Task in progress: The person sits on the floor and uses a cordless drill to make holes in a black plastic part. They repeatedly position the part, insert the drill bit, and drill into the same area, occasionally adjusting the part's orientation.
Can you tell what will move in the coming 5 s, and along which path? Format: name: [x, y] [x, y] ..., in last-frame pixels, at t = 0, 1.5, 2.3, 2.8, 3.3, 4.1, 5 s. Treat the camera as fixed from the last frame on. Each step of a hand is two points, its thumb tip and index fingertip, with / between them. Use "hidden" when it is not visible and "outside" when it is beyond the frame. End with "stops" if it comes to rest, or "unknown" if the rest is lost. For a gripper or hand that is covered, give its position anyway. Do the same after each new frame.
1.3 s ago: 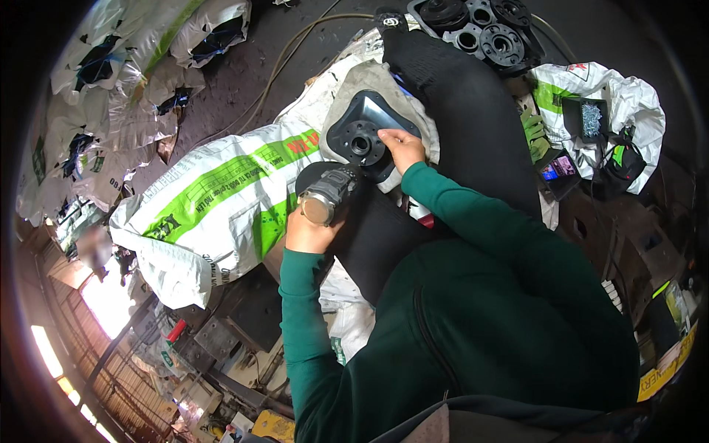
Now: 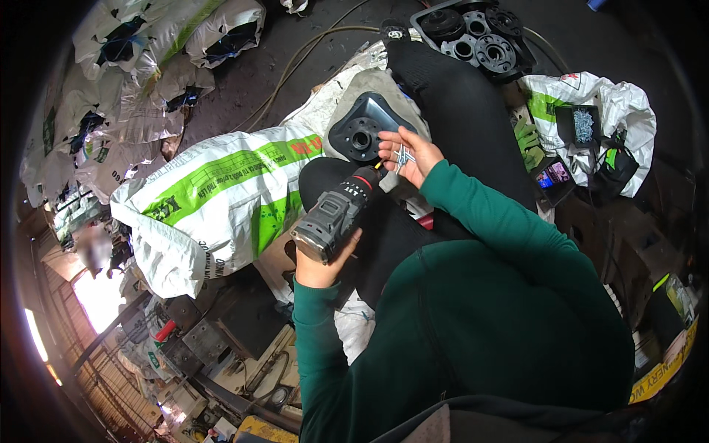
grey cordless drill: [333, 216] [340, 222] [331, 192] [336, 163] [341, 166] [344, 165] [339, 227]
handful of silver screws: [403, 157] [396, 172] [398, 181] hidden hidden hidden [393, 171]
left hand: [357, 233]/[341, 218] [354, 242]/[342, 209] [348, 215]/[343, 187] [347, 187]/[341, 165] [339, 197]/[331, 173] [340, 191]/[337, 157] [361, 249]/[347, 230]
right hand: [403, 130]/[383, 137] [381, 149]/[370, 153] [389, 155]/[380, 159] [374, 156]/[372, 160] [371, 158]/[372, 167] [371, 158]/[372, 166] [386, 152]/[373, 151]

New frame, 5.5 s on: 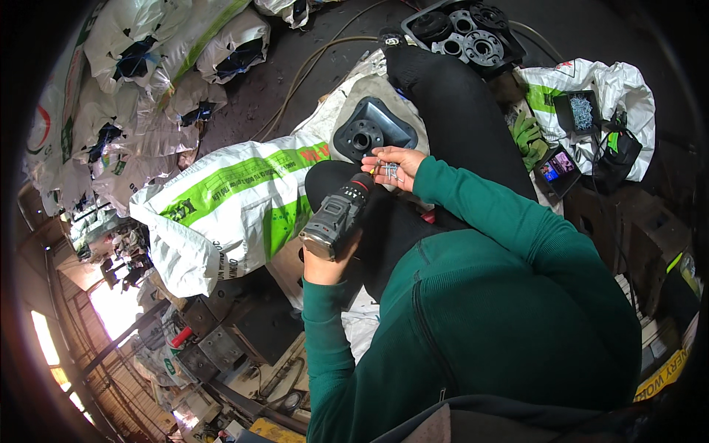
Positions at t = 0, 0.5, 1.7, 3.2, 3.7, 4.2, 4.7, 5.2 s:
grey cordless drill: [338, 216] [355, 216] [320, 155] [400, 249] [360, 259] [372, 268] [380, 255] [380, 255]
black plastic housing with flange: [373, 131] [373, 131] [375, 133] [358, 123] [261, 260] hidden hidden hidden
left hand: [358, 235]/[345, 217] [357, 229]/[348, 200] [334, 169]/[325, 149] [390, 273]/[380, 231] [273, 280]/[276, 280] [395, 292]/[395, 292] [188, 243]/[180, 243] [215, 228]/[209, 229]
right hand: [382, 152]/[373, 151] [377, 152]/[372, 154] [380, 131]/[381, 136] [368, 116]/[372, 122] [310, 184]/[309, 191] [354, 249]/[355, 255] [344, 209]/[341, 216] [369, 145]/[360, 148]

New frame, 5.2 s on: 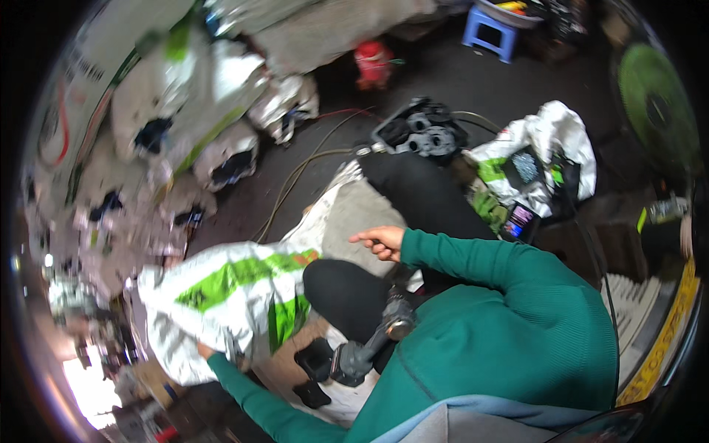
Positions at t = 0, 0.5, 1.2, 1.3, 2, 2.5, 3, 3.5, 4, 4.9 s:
grey cordless drill: [379, 332] [379, 332] [379, 332] [379, 332] [379, 332] [379, 332] [364, 319] [345, 303] [344, 299] [335, 309]
black plastic housing: hidden hidden [132, 355] [127, 347] [374, 226] [362, 239] [362, 226] stops
round black flange with holes: [440, 141] [440, 141] [435, 141] [435, 141] [355, 180] [357, 240] [357, 233] stops
handful of silver screws: hidden hidden hidden hidden hidden hidden [386, 230] [384, 248] [381, 256] [387, 259]
left hand: [212, 323]/[205, 325] [201, 320]/[200, 322] [138, 370]/[135, 375] [136, 365]/[122, 367] [351, 227]/[341, 227] [370, 328]/[365, 313] [373, 332]/[355, 306] [370, 313]/[341, 295] [368, 312]/[342, 292] [358, 323]/[339, 307]
right hand: [361, 235]/[353, 239] [455, 140]/[454, 136] [452, 154]/[449, 146] [452, 154]/[450, 147] [374, 167]/[374, 165] [359, 223]/[366, 218] [375, 219]/[367, 220] [374, 232]/[360, 241] [371, 224]/[358, 254] [369, 245]/[365, 252]

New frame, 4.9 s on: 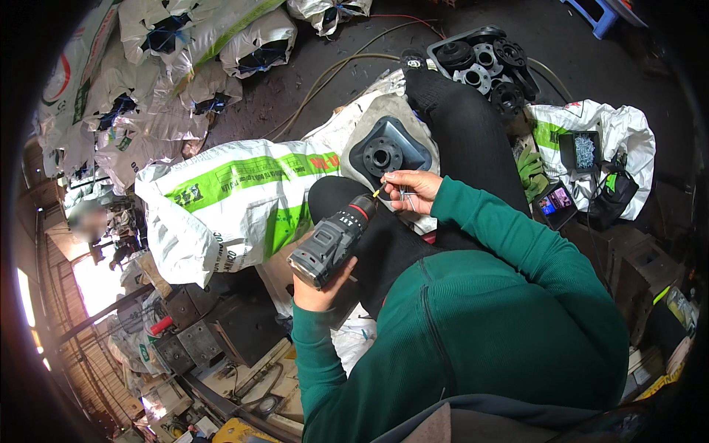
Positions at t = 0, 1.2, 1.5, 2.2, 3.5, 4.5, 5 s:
grey cordless drill: [332, 240] [333, 165] [333, 159] [330, 162] [336, 170] [360, 212] [362, 210]
round black flange with holes: [382, 157] [376, 163] [373, 163] [368, 165] [377, 162] [381, 157] [381, 157]
left hand: [353, 263]/[337, 241] [342, 196]/[330, 180] [336, 195]/[328, 178] [328, 196]/[320, 183] [341, 205]/[331, 189] [357, 241]/[345, 217] [355, 239]/[345, 211]
right hand: [391, 175]/[384, 182] [386, 151]/[390, 155] [383, 150]/[385, 155] [376, 157]/[380, 159] [395, 148]/[396, 150] [388, 166]/[377, 159] [388, 170]/[377, 169]

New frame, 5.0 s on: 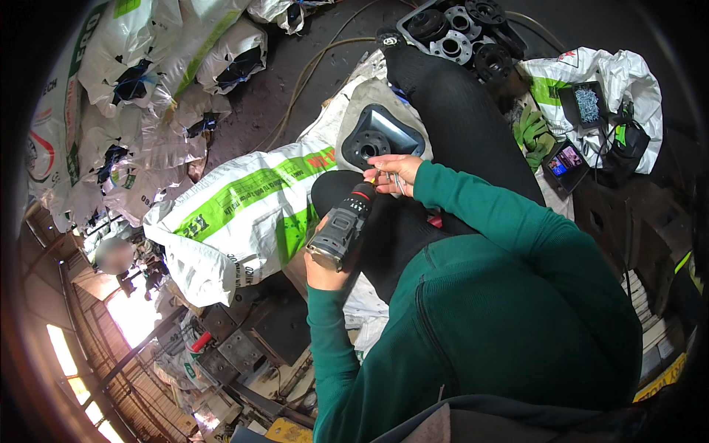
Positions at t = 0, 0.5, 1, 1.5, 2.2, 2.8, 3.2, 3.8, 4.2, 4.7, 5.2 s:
grey cordless drill: [342, 226] [332, 204] [338, 194] [341, 192] [343, 219] [335, 222] [325, 226] [328, 202] [343, 177] [351, 169] [354, 169]
handful of silver screws: [398, 183] hidden hidden hidden [396, 159] [392, 163] [396, 176] hidden hidden hidden hidden
left hand: [356, 240]/[340, 216] [346, 225]/[331, 209] [349, 214]/[338, 200] [351, 214]/[339, 196] [366, 240]/[351, 220] [358, 243]/[347, 223] [349, 246]/[337, 227] [346, 221]/[337, 200] [356, 197]/[345, 179] [352, 201]/[344, 176] [356, 195]/[349, 177]
right hand: [380, 161]/[370, 161] [387, 141]/[392, 143] [383, 144]/[387, 148] [380, 147]/[388, 148] [399, 126]/[377, 136] [384, 143]/[369, 146] [374, 160]/[366, 158] [392, 156]/[389, 162] [379, 164]/[385, 164] [376, 167]/[381, 170] [375, 168]/[381, 166]

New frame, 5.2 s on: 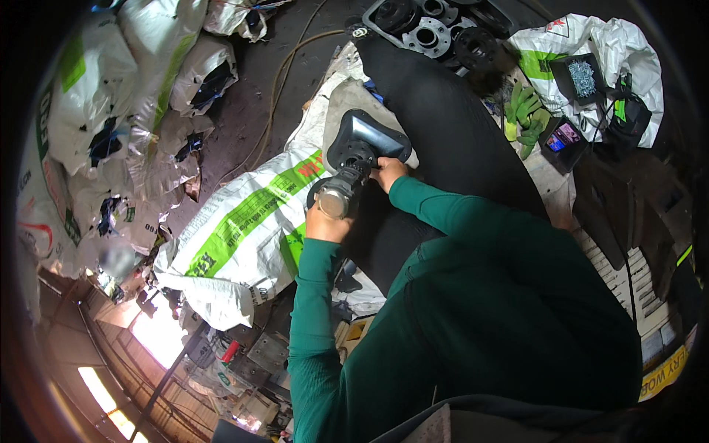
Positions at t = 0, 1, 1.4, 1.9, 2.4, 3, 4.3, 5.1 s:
grey cordless drill: [343, 186] [330, 245] [326, 238] [333, 237] [345, 239] [317, 188] [329, 190] [370, 285]
black plastic housing: [368, 141] [363, 143] [363, 143] [363, 143] [363, 143] [366, 141] [365, 138] [301, 266]
round black flange with holes: [358, 157] [353, 160] [353, 160] [353, 160] [353, 160] [358, 159] [358, 158] [325, 273]
left hand: [349, 212]/[340, 195] [359, 266]/[340, 249] [350, 258]/[330, 242] [353, 252]/[336, 233] [352, 253]/[336, 231] [330, 206]/[316, 188] [343, 212]/[327, 194] [306, 294]/[289, 291]
right hand: [366, 172]/[372, 168] [366, 164]/[353, 168] [363, 163]/[357, 166] [363, 162]/[359, 167] [358, 166]/[360, 169] [367, 152]/[377, 151] [362, 148]/[373, 143] [321, 254]/[318, 248]

